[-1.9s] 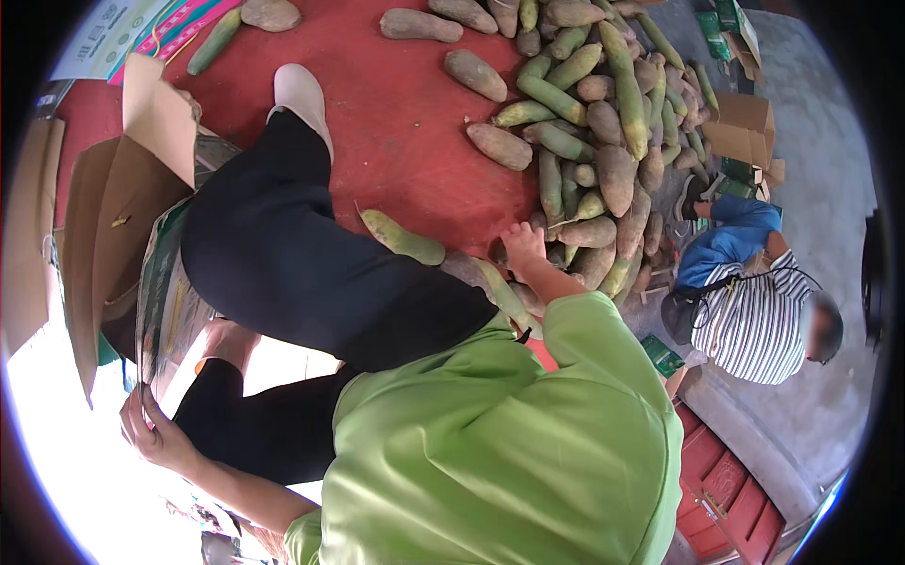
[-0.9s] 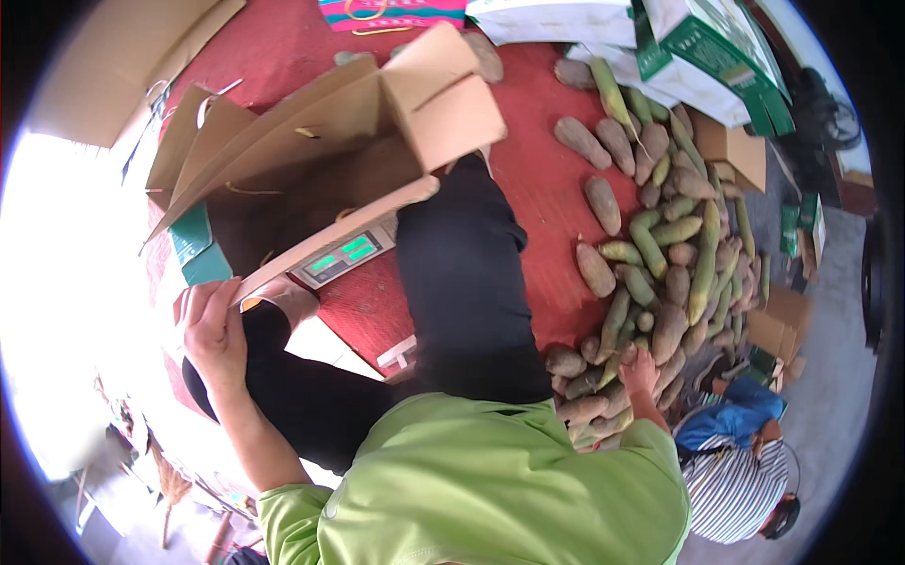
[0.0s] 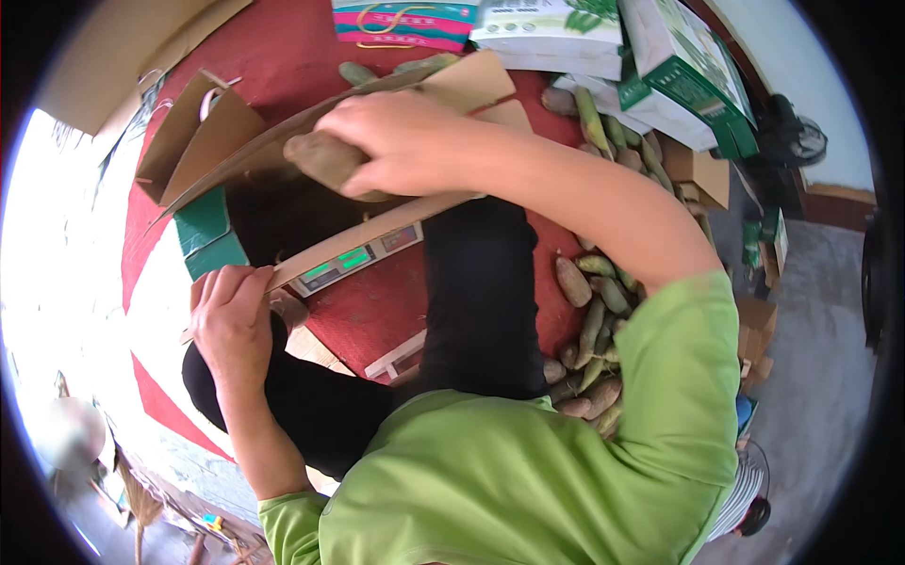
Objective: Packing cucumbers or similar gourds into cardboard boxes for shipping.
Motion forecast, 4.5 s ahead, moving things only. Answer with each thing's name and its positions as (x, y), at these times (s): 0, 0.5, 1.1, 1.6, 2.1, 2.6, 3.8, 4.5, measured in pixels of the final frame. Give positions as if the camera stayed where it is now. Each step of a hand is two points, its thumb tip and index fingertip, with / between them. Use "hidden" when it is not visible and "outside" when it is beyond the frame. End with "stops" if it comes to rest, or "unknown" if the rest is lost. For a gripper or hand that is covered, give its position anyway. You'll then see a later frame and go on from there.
open green cardboard box with yellow handles: (318, 198) (302, 192) (307, 168) (301, 170) (333, 185) (327, 193) (318, 205) (316, 211)
large brown radish: hidden hidden (635, 334) (640, 325) (644, 303) (636, 238) hidden hidden
left hand: (266, 284)/(265, 273) (252, 288)/(254, 274) (228, 277)/(230, 268) (225, 281)/(225, 271) (259, 290)/(260, 274) (274, 301)/(270, 281) (315, 311)/(308, 305) (317, 312)/(306, 303)
right hand: (353, 189)/(335, 146) (404, 142)/(392, 104) (640, 316)/(658, 309) (625, 336)/(654, 339) (629, 332)/(645, 337) (647, 252)/(642, 237) (361, 200)/(347, 169) (262, 246)/(251, 238)

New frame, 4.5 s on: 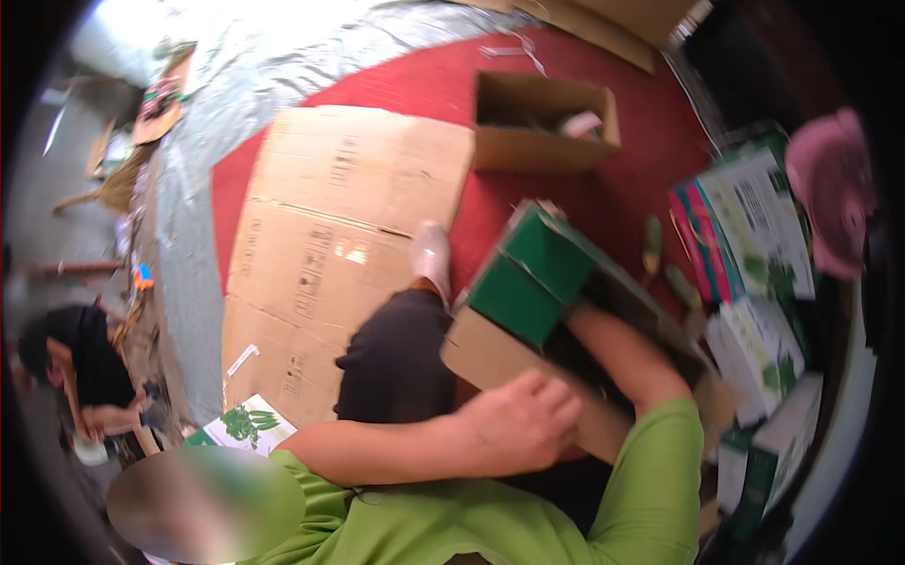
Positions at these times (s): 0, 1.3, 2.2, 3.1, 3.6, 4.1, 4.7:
open green cardboard box with yellow handles: (580, 332) (596, 347) (596, 347) (596, 347) (612, 345) (603, 343) (601, 334)
plump brown-green radish: (581, 495) (581, 495) (581, 495) (572, 479) (559, 480) (638, 467) (667, 382)
left hand: (549, 437)/(549, 422) (451, 542)/(499, 554) outside (555, 389)/(588, 370) (543, 399)/(562, 402) (557, 407)/(566, 409) (565, 407)/(573, 408)
right hand: (516, 289)/(512, 266) (589, 336)/(595, 327) (731, 456)/(719, 467) (555, 489)/(580, 487) (543, 486)/(567, 486) (617, 475)/(641, 472) (664, 435)/(707, 396)

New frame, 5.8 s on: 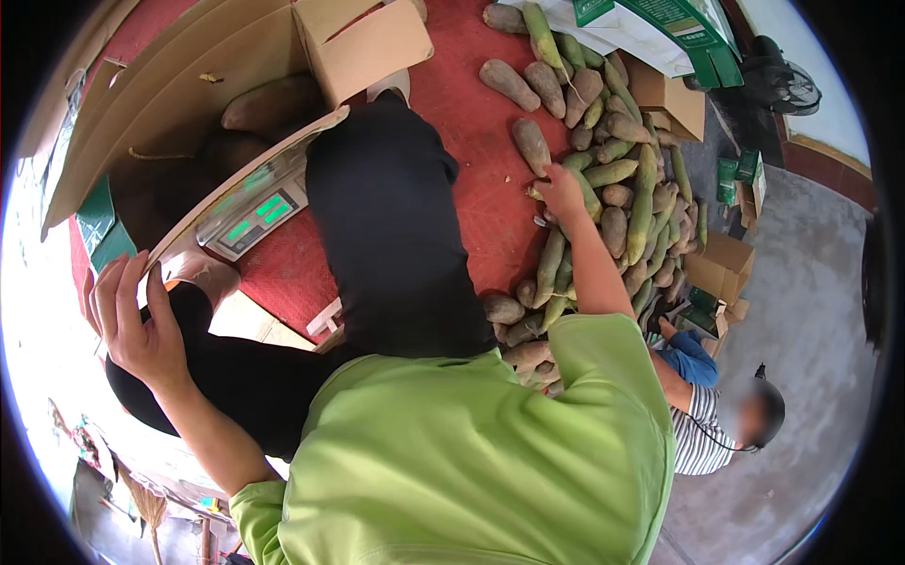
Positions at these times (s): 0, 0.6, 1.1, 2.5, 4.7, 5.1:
open green cardboard box with yellow handles: (212, 141) (216, 136) (211, 141) (208, 142) (227, 115) (201, 137)
long green radish: hidden hidden hidden hidden (511, 226) (531, 200)
left hand: (147, 267)/(140, 257) (176, 287)/(150, 271) (189, 278)/(156, 267) (167, 261)/(145, 243) (162, 273)/(142, 251) (181, 278)/(149, 254)
right hand: (535, 181)/(544, 164) (557, 235)/(566, 205) (577, 226)/(585, 211) (465, 36)/outside (483, 243)/(494, 244) (519, 225)/(522, 218)

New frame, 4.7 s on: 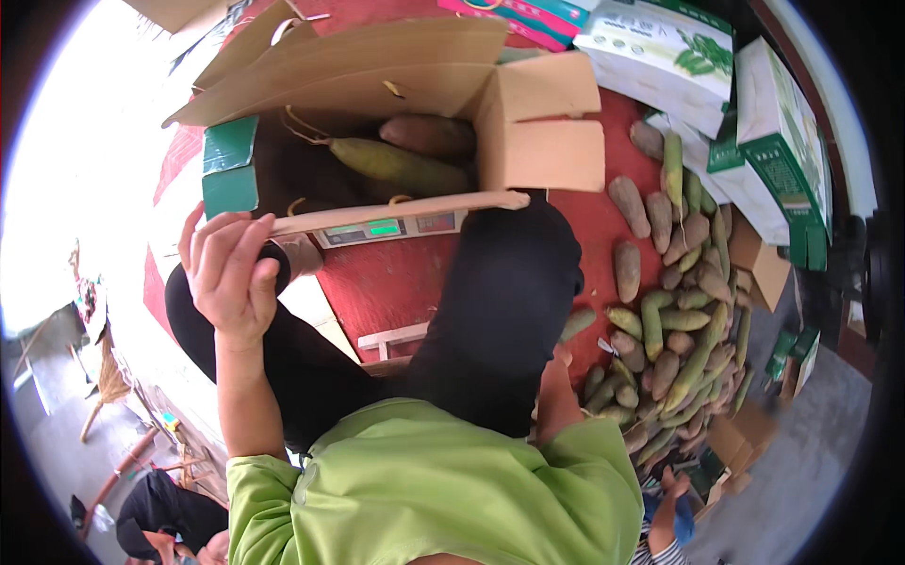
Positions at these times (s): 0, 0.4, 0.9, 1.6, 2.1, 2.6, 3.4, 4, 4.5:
open green cardboard box with yellow handles: (389, 138) (336, 142) (302, 157) (276, 177) (324, 184) (365, 147) (364, 151) (340, 151) (318, 147)
long green radish: (573, 326) (601, 312) (654, 122) (342, 192) stops
stubby green radish: hidden hidden hidden hidden hidden (616, 413) (615, 409) (658, 331) (528, 52)
left hand: (282, 254)/(264, 219) (298, 267)/(271, 226) (298, 264)/(276, 224) (288, 246)/(266, 209) (272, 237)/(258, 205) (218, 220)/(224, 195) (227, 231)/(232, 207) (269, 243)/(259, 221) (283, 251)/(263, 225)
right hand: (543, 332)/(551, 337) (582, 331)/(587, 325) (687, 214)/(713, 139) (335, 123)/(338, 75) (617, 249)/(618, 234) (501, 347)/(502, 342) (581, 402)/(584, 403) (716, 349)/(705, 351) unknown

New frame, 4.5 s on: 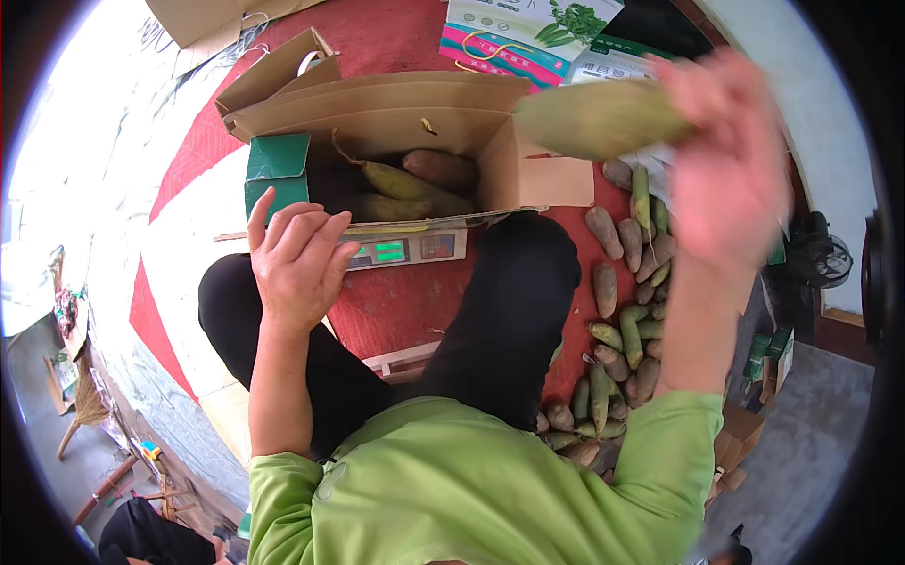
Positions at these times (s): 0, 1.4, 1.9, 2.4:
open green cardboard box with yellow handles: (403, 158) (405, 185) (400, 171) (390, 162)
stubby green radish: (601, 120) (347, 161) stops
left hand: (357, 241)/(342, 216) (343, 221)/(333, 198) (344, 219)/(334, 193) (330, 220)/(333, 209)
right hand: (748, 97)/(712, 63) (556, 332)/(553, 330) (571, 278)/(569, 271) (590, 116)/(594, 94)

